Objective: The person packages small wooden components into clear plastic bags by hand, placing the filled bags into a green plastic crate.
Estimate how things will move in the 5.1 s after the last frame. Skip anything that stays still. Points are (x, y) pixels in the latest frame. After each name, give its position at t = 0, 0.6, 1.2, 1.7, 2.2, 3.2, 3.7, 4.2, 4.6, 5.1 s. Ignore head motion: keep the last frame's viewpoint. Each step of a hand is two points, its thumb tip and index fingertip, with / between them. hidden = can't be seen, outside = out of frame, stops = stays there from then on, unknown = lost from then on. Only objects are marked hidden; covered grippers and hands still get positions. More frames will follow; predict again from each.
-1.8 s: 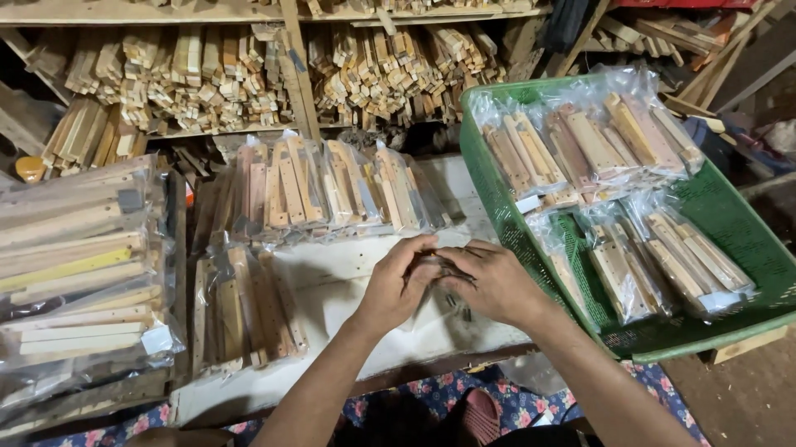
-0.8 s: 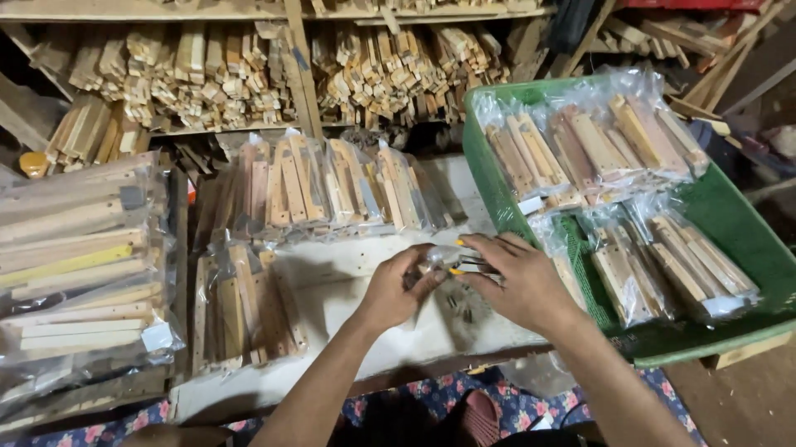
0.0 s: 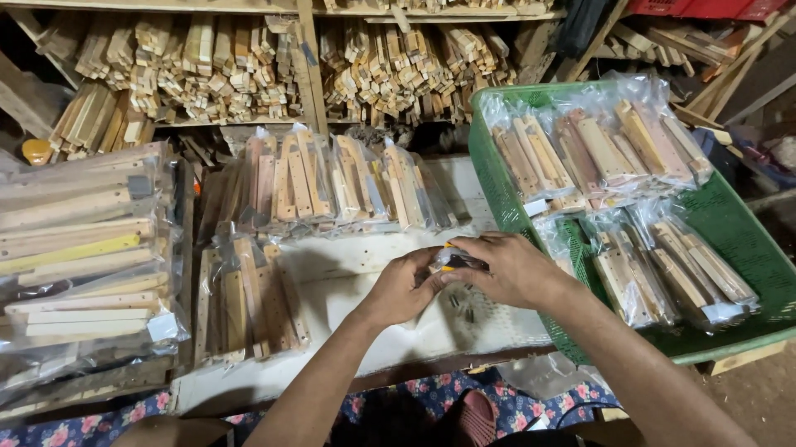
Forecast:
clear bag of wooden slats: (432, 273) (432, 271) (402, 278) (383, 163) (383, 178) stops
clear bag of wooden slats: (557, 248) (557, 248) (557, 248) (557, 248) (557, 248) (629, 268) (618, 275) (450, 282) (440, 284) (420, 291)
black and yellow stapler: (460, 258) (483, 242) (482, 294) (486, 299) (490, 303) stops
left hand: (453, 273)/(453, 250) (449, 289)/(441, 245) (401, 264)/(379, 251) (390, 164)/(388, 166) (483, 194)/(479, 183) (640, 218)/(580, 203) (619, 268)/(620, 215) (453, 282)/(440, 266) (448, 280)/(438, 264) (406, 273)/(409, 266)
right hand: (450, 274)/(450, 242) (473, 259)/(476, 235) (453, 290)/(476, 261) (392, 186)/(399, 178) (501, 207)/(499, 189) (637, 262)/(638, 264) (649, 242)/(642, 248) (477, 284)/(482, 258) (471, 274)/(478, 267) (461, 277)/(460, 274)

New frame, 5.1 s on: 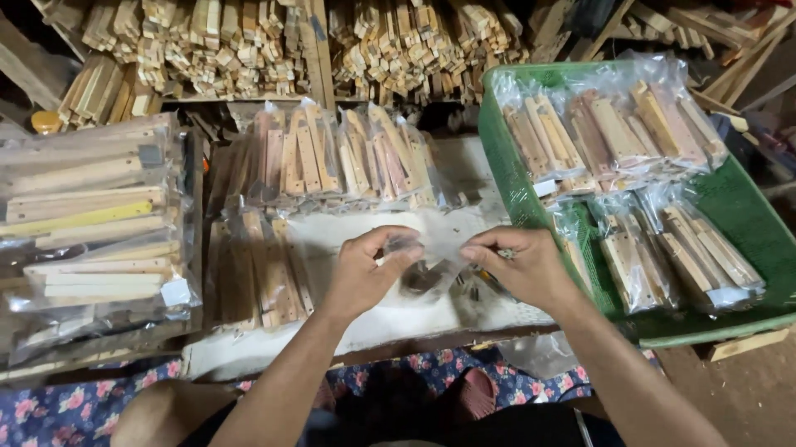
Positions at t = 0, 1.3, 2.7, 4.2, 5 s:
clear bag of wooden slats: (429, 261) (430, 260) (421, 276) (426, 259) (435, 263)
black and yellow stapler: (488, 278) hidden hidden (498, 278) (461, 248)
left hand: (415, 243)/(418, 236) (421, 247)/(414, 216) (429, 247)/(437, 249) (433, 230)/(439, 227) (443, 244)/(442, 239)
right hand: (470, 249)/(468, 246) (469, 244)/(459, 242) (434, 266)/(425, 269) (489, 274)/(491, 261) (445, 268)/(448, 233)

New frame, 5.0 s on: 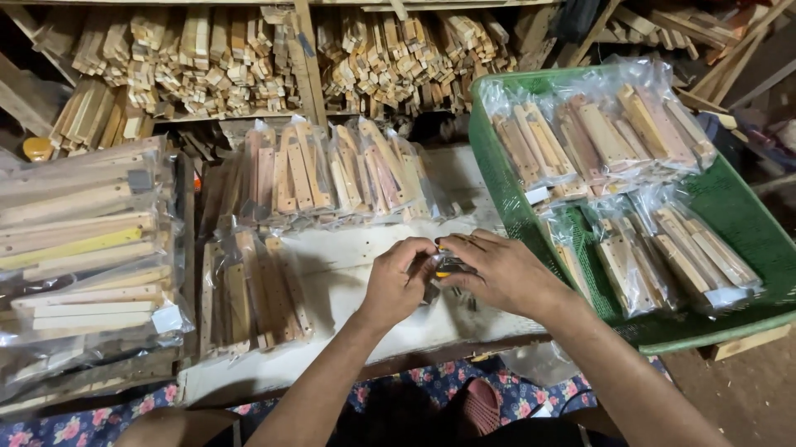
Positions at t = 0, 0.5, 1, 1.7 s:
clear bag of wooden slats: (430, 276) (435, 273) (408, 264) (371, 197)
black and yellow stapler: (454, 261) (455, 257) (487, 259) (486, 286)
left hand: (436, 256)/(435, 251) (438, 263)/(434, 240) (424, 279)/(411, 264) (383, 187)/(361, 180)
right hand: (440, 281)/(441, 246) (447, 268)/(445, 248) (473, 259)/(485, 244) (398, 217)/(396, 231)

